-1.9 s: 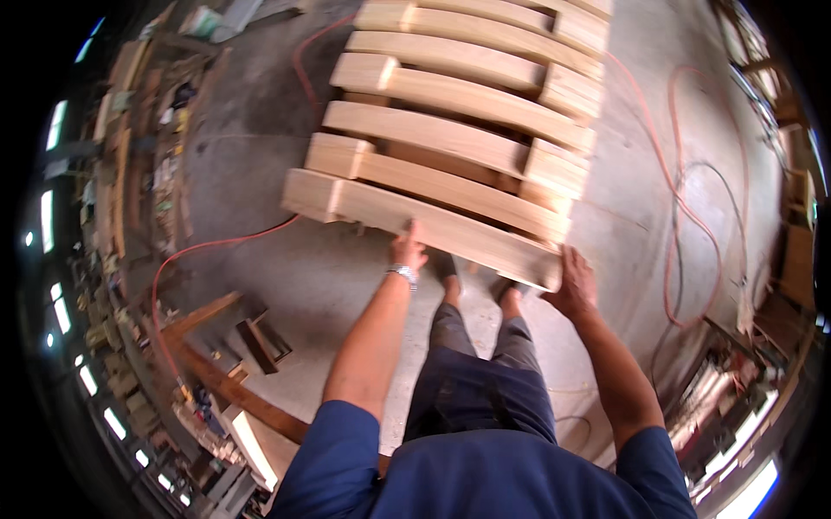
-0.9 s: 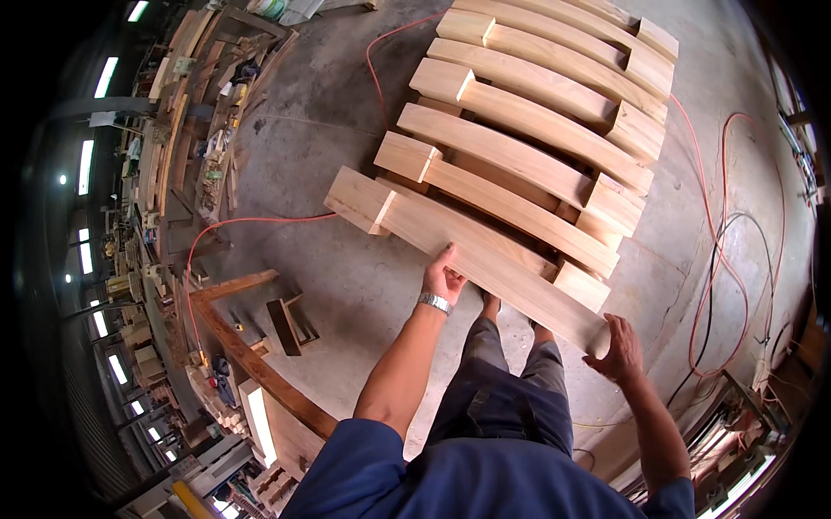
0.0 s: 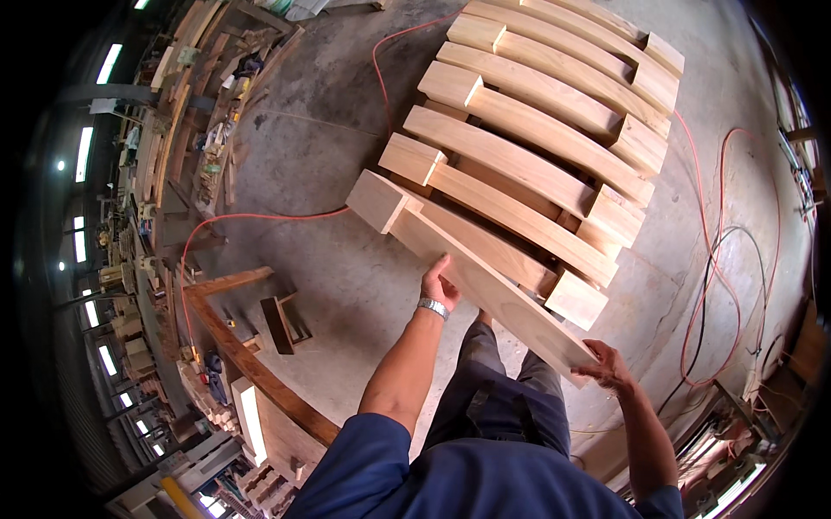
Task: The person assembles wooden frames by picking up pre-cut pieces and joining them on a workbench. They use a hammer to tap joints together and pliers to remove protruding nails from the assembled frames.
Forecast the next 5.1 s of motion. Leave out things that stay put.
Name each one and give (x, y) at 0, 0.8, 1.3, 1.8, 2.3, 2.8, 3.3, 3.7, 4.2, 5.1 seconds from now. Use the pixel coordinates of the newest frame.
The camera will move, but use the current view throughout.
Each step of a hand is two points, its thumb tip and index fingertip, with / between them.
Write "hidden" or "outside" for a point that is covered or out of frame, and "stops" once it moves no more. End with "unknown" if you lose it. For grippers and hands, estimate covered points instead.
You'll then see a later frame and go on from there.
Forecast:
wooden beam with end block: (470, 275) (482, 255) (478, 254) (478, 248) (478, 239) (484, 231) stops
left hand: (445, 255)/(449, 252) (483, 227)/(451, 251) (473, 224)/(439, 242) (478, 225)/(443, 241) (475, 307)/(460, 296) (425, 396)/(421, 394) (434, 443)/(436, 442) (429, 456)/(431, 454) (434, 453)/(436, 453) (329, 414)/(329, 410)
right hand: (575, 371)/(582, 349) (591, 310)/(589, 335) (583, 334)/(601, 300) (589, 328)/(602, 301) (581, 332)/(603, 289) (568, 335)/(558, 296) (588, 329)/(609, 286) (594, 315)/(608, 287) (589, 321)/(605, 293) (518, 404)/(529, 411)

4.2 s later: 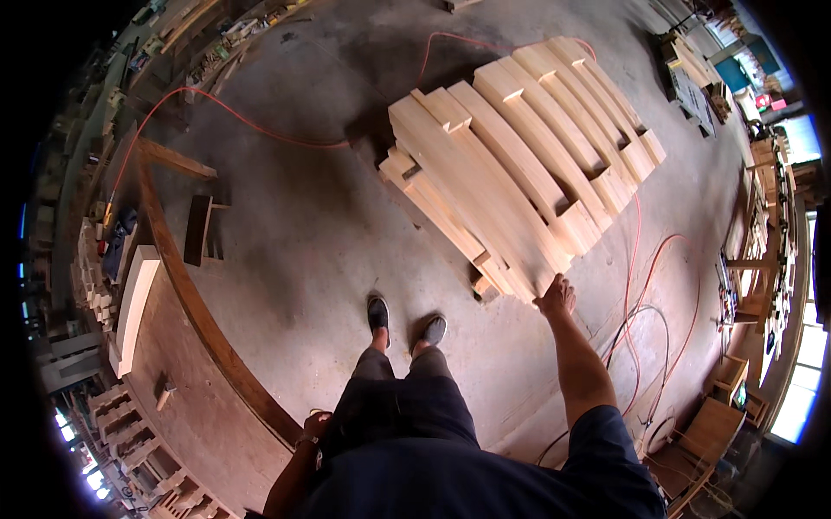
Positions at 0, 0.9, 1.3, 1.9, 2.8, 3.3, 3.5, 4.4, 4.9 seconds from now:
wooden beam with end block: (134, 308) (134, 308) (134, 308) (135, 311) (195, 357) (246, 368) (260, 368) (544, 211) (531, 178)
left hand: (333, 416)/(333, 417) (230, 329)/(230, 326) (174, 299)/(184, 301) (152, 276)/(134, 269) (247, 344)/(227, 321) (202, 380)/(222, 363) (208, 369)/(221, 353) (504, 243)/(517, 192) (541, 202)/(560, 194)
right hand: (537, 303)/(557, 281) (445, 374)/(454, 386) (426, 336)/(438, 337) (406, 352)/(417, 346) (274, 304)/(284, 305) (312, 348)/(339, 333) (345, 359)/(373, 343) (587, 332)/(564, 320) (612, 301)/(594, 303)

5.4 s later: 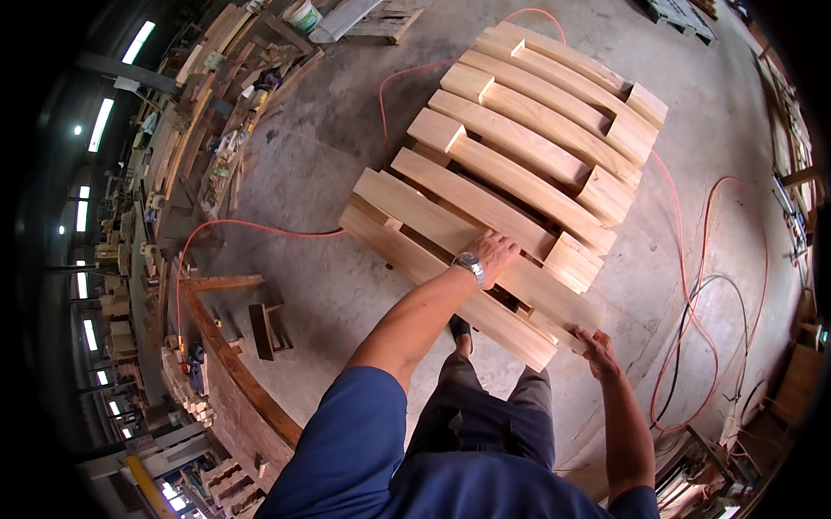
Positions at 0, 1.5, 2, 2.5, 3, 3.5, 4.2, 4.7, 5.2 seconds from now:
wooden beam with end block: (439, 280) (439, 280) (439, 280) (439, 280) (439, 280) (439, 280) (454, 279) (458, 286) (452, 281)
left hand: (491, 271)/(509, 254) (499, 275)/(520, 257) (502, 280)/(521, 262) (511, 324)/(515, 296) (438, 467)/(435, 471) (485, 381)/(495, 382) (497, 333)/(510, 317) (531, 331)/(527, 327) (541, 334)/(531, 331)
right hand: (579, 328)/(573, 333) (577, 405)/(572, 412) (592, 423)/(587, 428) (588, 437)/(586, 442) (584, 398)/(586, 399) (638, 408)/(639, 412) (640, 437)/(638, 442) (588, 322)/(605, 297) (561, 309)/(574, 288)

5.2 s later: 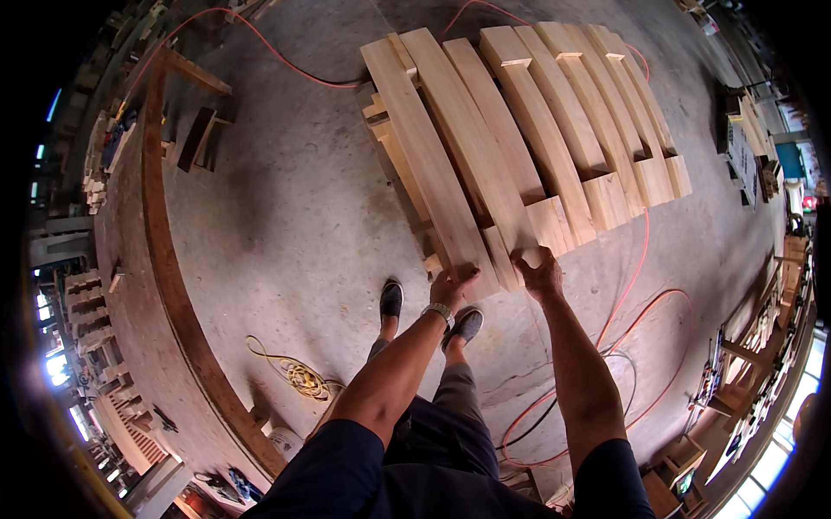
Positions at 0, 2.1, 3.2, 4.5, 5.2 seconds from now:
wooden beam with end block: (430, 162) (426, 190) (426, 190) hidden hidden
wooden beam with end block: (474, 143) (445, 224) (445, 224) hidden hidden
left hand: (478, 274)/(466, 268) (467, 480)/(476, 479) (450, 518)/(454, 514) outside outside
right hand: (514, 261)/(534, 253) (475, 346)/(486, 343) (386, 511)/(387, 503) (325, 506)/(330, 504) (261, 501)/(265, 498)

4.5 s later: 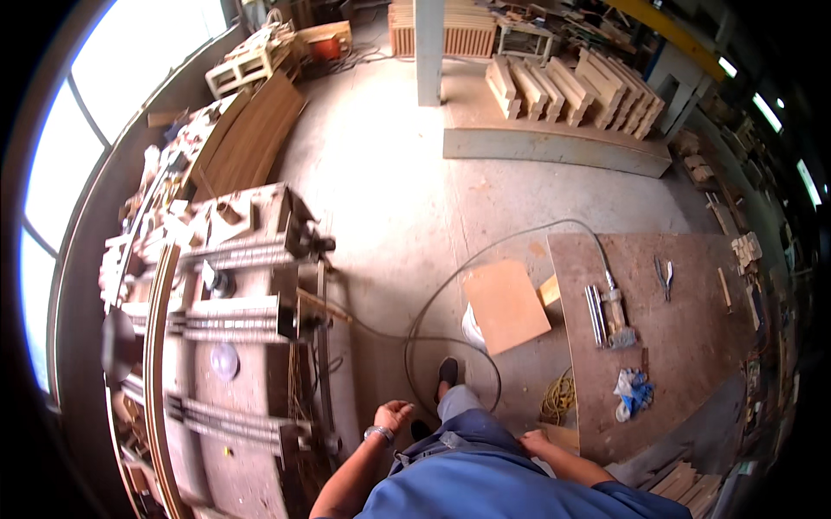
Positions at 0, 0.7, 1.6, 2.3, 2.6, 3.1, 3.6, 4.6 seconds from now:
left hand: (411, 408)/(408, 407) (435, 279)/(433, 282) (394, 203)/(389, 209) (465, 158)/(457, 164) (499, 150)/(493, 154) (533, 132)/(527, 132) (559, 129)/(556, 130) (588, 100)/(574, 85)
right hand: (516, 437)/(516, 444) (498, 299)/(497, 306) (486, 243)/(484, 255) (563, 182)/(559, 191) (567, 200)/(565, 207) (574, 171)/(573, 175) (609, 187)/(606, 191) (602, 157)/(598, 160)

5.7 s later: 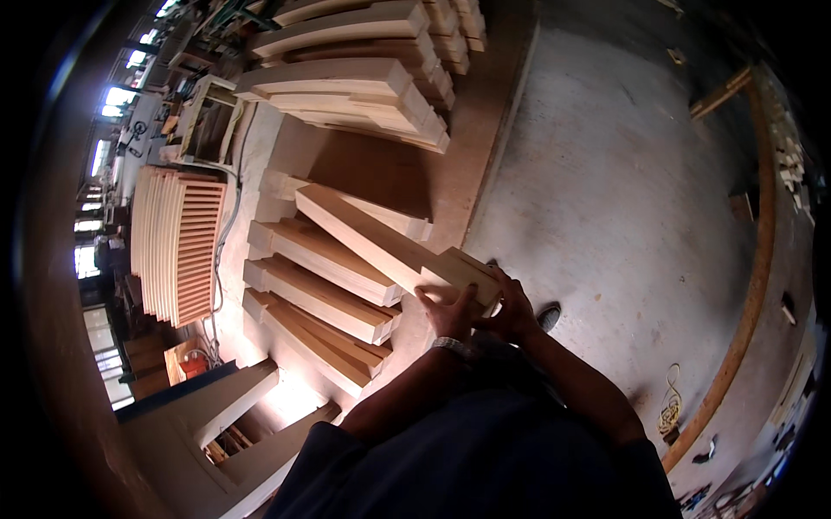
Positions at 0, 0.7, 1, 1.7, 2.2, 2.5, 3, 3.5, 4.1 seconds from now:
wooden beam with end block: (387, 249) (452, 281) (542, 319) (707, 382) (748, 365) (770, 356) stops
left hand: (470, 289)/(423, 288) (400, 281)/(427, 248) (488, 305)/(496, 281) (664, 353)/(677, 329) (735, 355)/(744, 340) (755, 356)/(762, 349) (749, 351)/(764, 350) (750, 358)/(766, 350) (776, 322)/(775, 311)
right hand: (468, 323)/(497, 267) (526, 352)/(536, 297) (608, 354)/(629, 316) (701, 415)/(719, 417) (722, 421)/(726, 441) (721, 412)/(724, 427) (712, 414)/(714, 420) (711, 410)/(712, 417) (756, 379)/(749, 384)

